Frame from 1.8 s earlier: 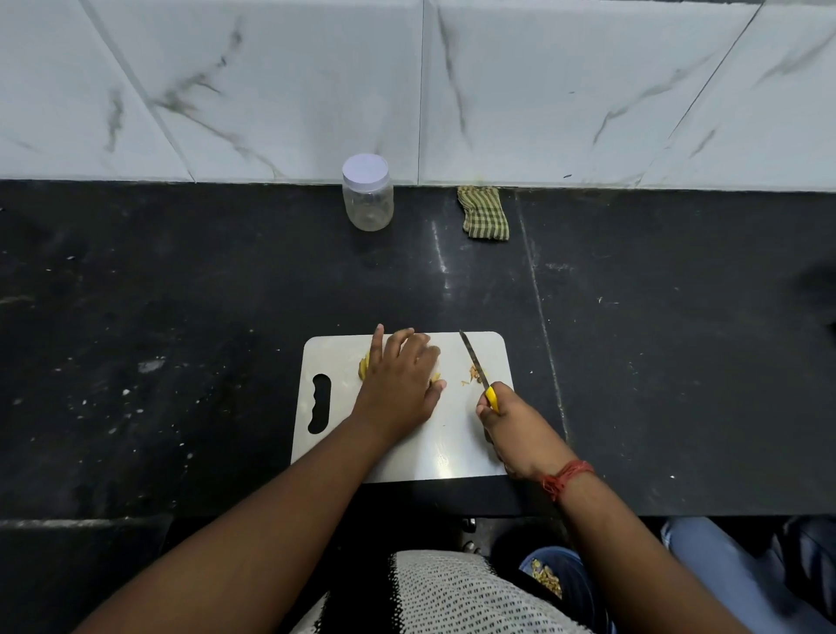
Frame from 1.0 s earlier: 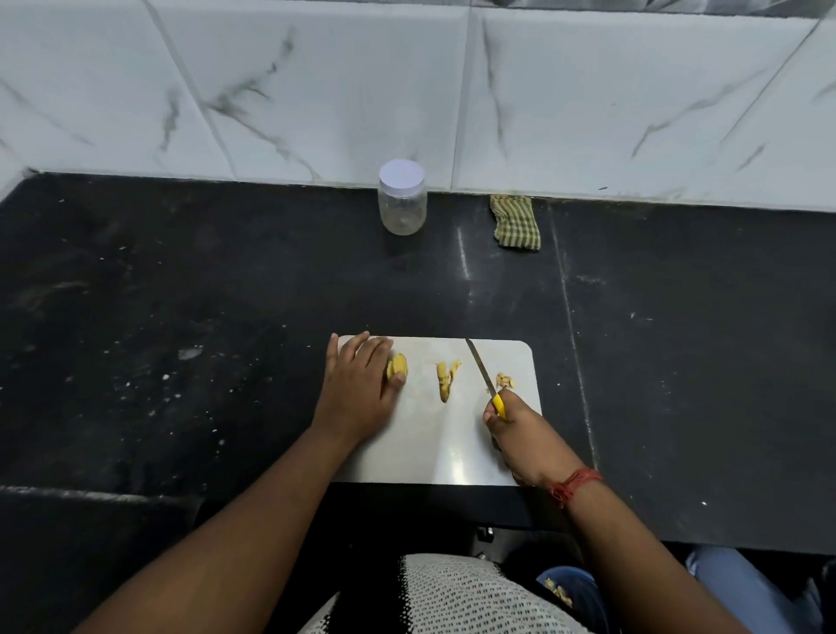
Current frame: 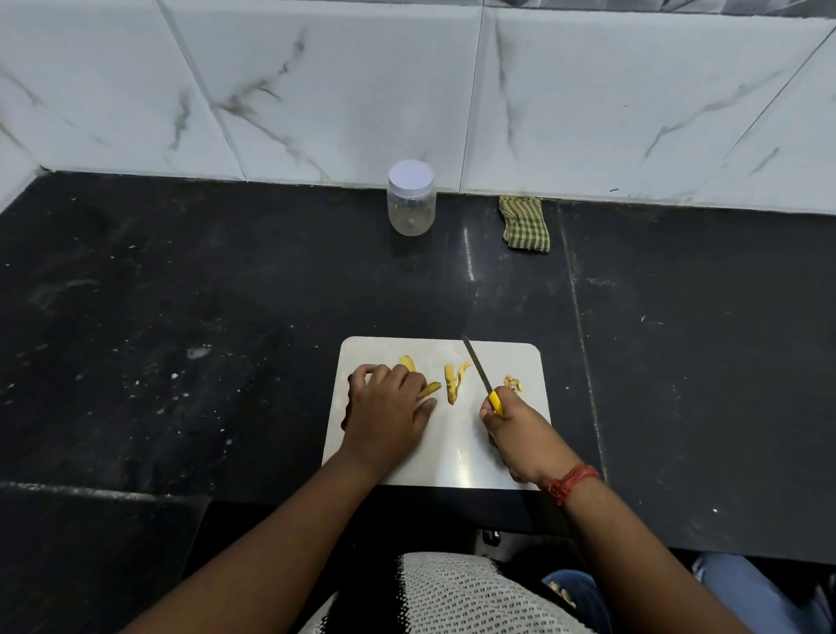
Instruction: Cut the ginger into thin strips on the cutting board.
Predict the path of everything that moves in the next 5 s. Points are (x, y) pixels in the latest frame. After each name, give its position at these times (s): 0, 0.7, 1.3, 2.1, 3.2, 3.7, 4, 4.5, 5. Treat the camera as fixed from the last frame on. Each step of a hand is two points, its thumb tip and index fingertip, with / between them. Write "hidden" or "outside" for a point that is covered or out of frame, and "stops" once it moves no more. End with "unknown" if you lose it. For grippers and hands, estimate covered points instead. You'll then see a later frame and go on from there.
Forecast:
yellow-handled knife: (490, 388) (497, 403) (496, 404) (471, 417) (456, 427) (449, 425) (453, 440) (465, 441) (450, 429)
left hand: (430, 396)/(420, 390) (437, 400)/(438, 401) (393, 381)/(399, 377) (423, 427)/(431, 399) stops
right hand: (487, 406)/(488, 418) (493, 424)/(494, 432) (492, 423)/(494, 433) (470, 433)/(474, 443) (456, 442)/(460, 453) (450, 450)/(454, 451) (463, 477)/(461, 472) (473, 473)/(470, 470) (451, 451)/(455, 455)

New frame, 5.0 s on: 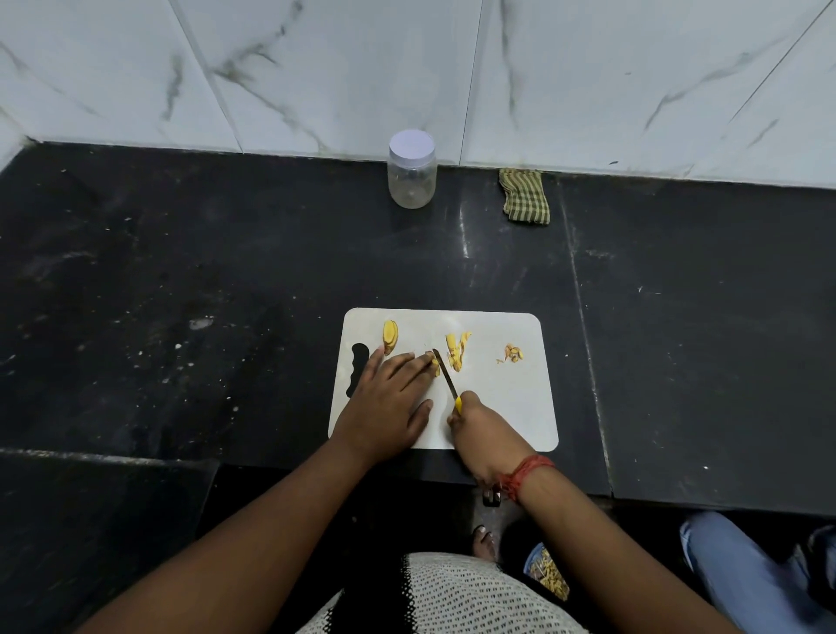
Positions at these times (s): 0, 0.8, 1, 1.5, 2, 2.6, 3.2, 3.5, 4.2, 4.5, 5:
yellow-handled knife: (455, 393) (449, 386) (449, 391) (456, 405) (464, 410) (456, 388) (447, 386) (446, 385) (454, 402) (465, 418) (463, 394)
right hand: (456, 414)/(459, 418) (448, 410)/(450, 403) (450, 415)/(451, 407) (460, 433)/(461, 427) (471, 435)/(472, 436) (459, 409)/(463, 411) (451, 411)/(454, 409) (447, 411)/(450, 411) (454, 430)/(457, 425) (465, 440)/(468, 443) (465, 418)/(468, 420)

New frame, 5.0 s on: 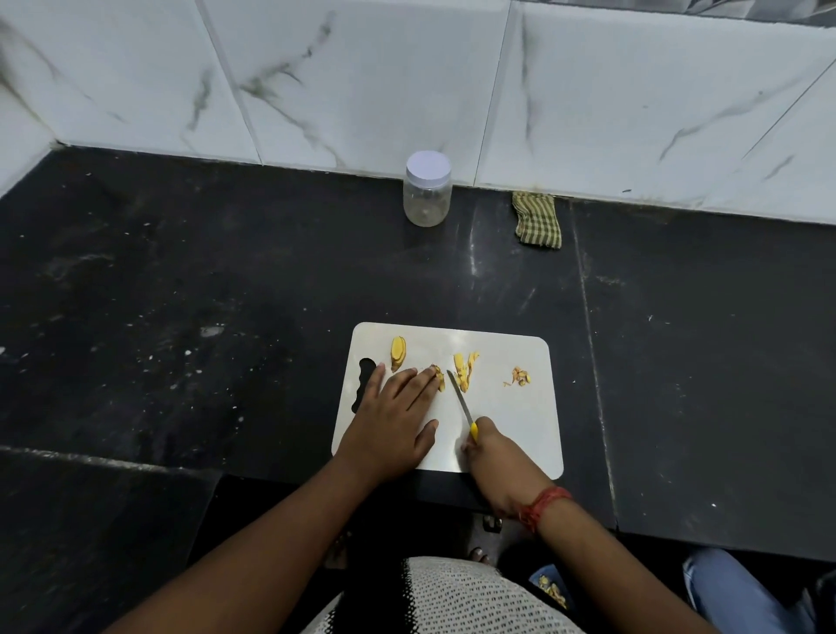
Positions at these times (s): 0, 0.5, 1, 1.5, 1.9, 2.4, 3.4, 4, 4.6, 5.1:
yellow-handled knife: (469, 417) (467, 411) (471, 405) (453, 416) (453, 417) (453, 415) (456, 418) (457, 422) (454, 418) (451, 414)
right hand: (470, 441)/(473, 443) (464, 434)/(470, 438) (468, 427)/(474, 434) (452, 437)/(459, 443) (451, 440)/(457, 444) (454, 439)/(456, 440) (455, 443)/(458, 449) (457, 444)/(465, 446) (448, 440)/(451, 446) (452, 438)/(452, 431)

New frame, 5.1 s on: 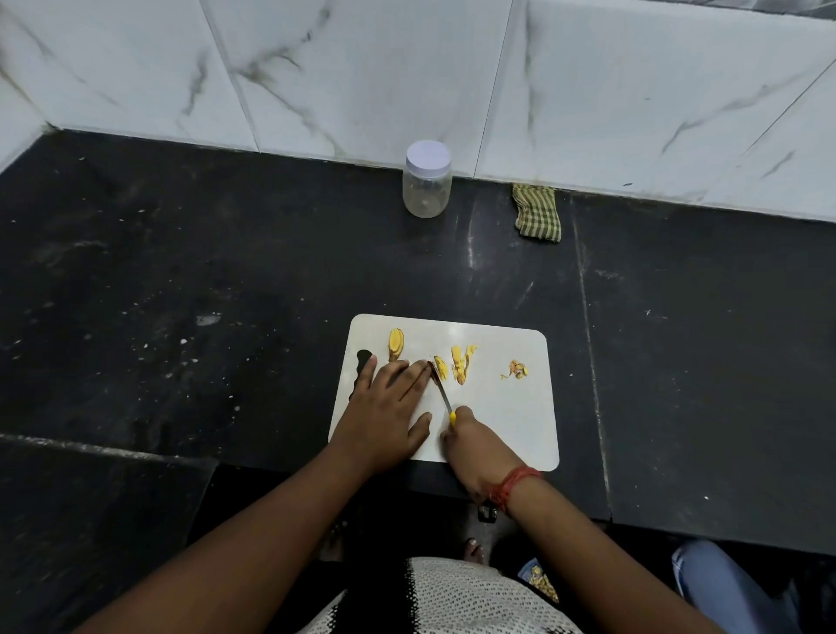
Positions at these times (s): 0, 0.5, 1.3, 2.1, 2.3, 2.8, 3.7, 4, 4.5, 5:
yellow-handled knife: (448, 405) (452, 406) (481, 423) (484, 390) (483, 388) (478, 384) (478, 379) (481, 381) (481, 379) (469, 393)
left hand: (428, 413)/(424, 367) (428, 412)/(424, 367) (429, 414)/(430, 374) (438, 394)/(430, 364) (440, 393)/(431, 367) (437, 390)/(434, 372) (439, 395)/(443, 378) (425, 396)/(425, 386) (449, 399)/(443, 371) (438, 408)/(439, 375)
right hand: (449, 430)/(449, 422) (456, 431)/(460, 429) (467, 442)/(480, 450) (470, 409)/(481, 420) (469, 407)/(478, 418) (466, 403)/(472, 412) (467, 399)/(475, 410) (469, 400)/(478, 412) (469, 398)/(478, 409) (465, 411)/(474, 419)

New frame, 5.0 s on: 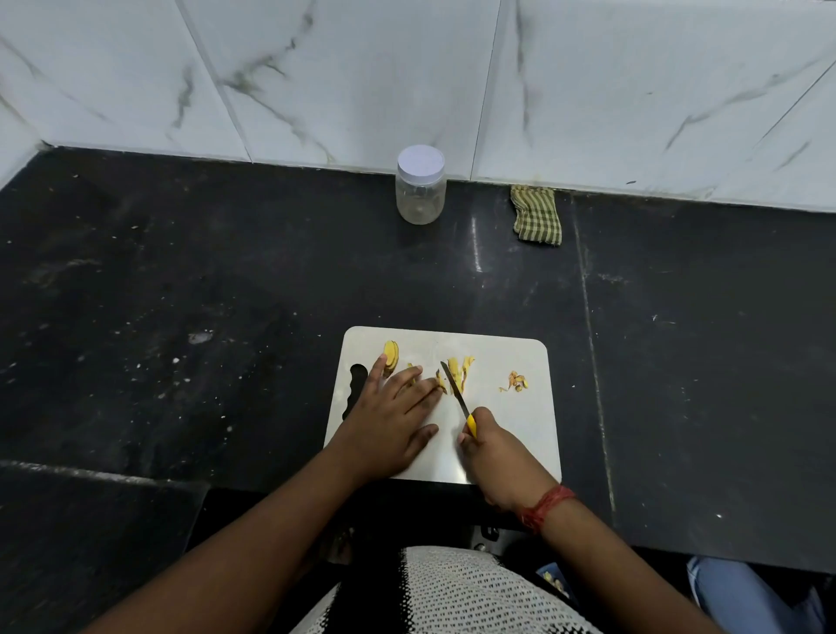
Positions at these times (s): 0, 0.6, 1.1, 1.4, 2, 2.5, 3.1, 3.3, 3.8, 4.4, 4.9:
yellow-handled knife: (465, 410) (459, 415) (459, 414) (458, 413) (456, 411) (461, 410) (459, 417) (458, 411) (466, 430) (480, 417) (490, 404)
right hand: (461, 430)/(471, 438) (459, 439)/(465, 441) (461, 438)/(463, 438) (459, 436)/(462, 436) (457, 435)/(461, 438) (450, 431)/(462, 441) (459, 442)/(464, 445) (454, 437)/(460, 440) (466, 455)/(468, 455) (472, 434)/(478, 445) (481, 422)/(489, 433)

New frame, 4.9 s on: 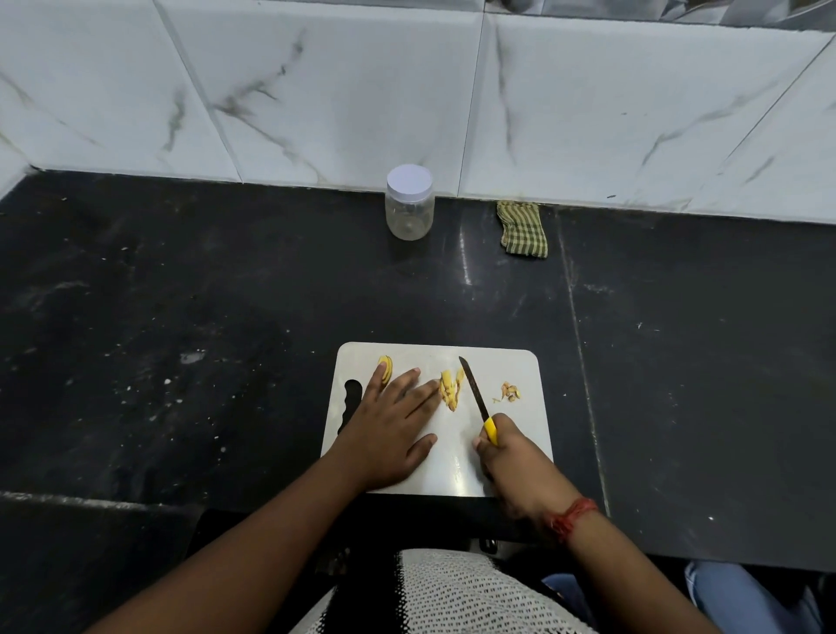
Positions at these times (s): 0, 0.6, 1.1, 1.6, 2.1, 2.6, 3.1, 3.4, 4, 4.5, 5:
yellow-handled knife: (485, 414) (477, 421) (473, 425) (449, 424) (449, 424) (448, 423) (453, 429) (459, 438) (464, 441) (450, 424) (449, 423)
left hand: (433, 434)/(436, 393) (401, 424)/(402, 396) (419, 432)/(422, 395) stops
right hand: (476, 433)/(484, 444) (469, 441)/(480, 454) (464, 443)/(474, 453) (449, 444)/(455, 449) (453, 444)/(458, 446) (458, 446)/(457, 444) (464, 458)/(463, 456) (472, 467)/(469, 462) (469, 464)/(470, 465) (455, 448)/(460, 451) (453, 448)/(457, 450)

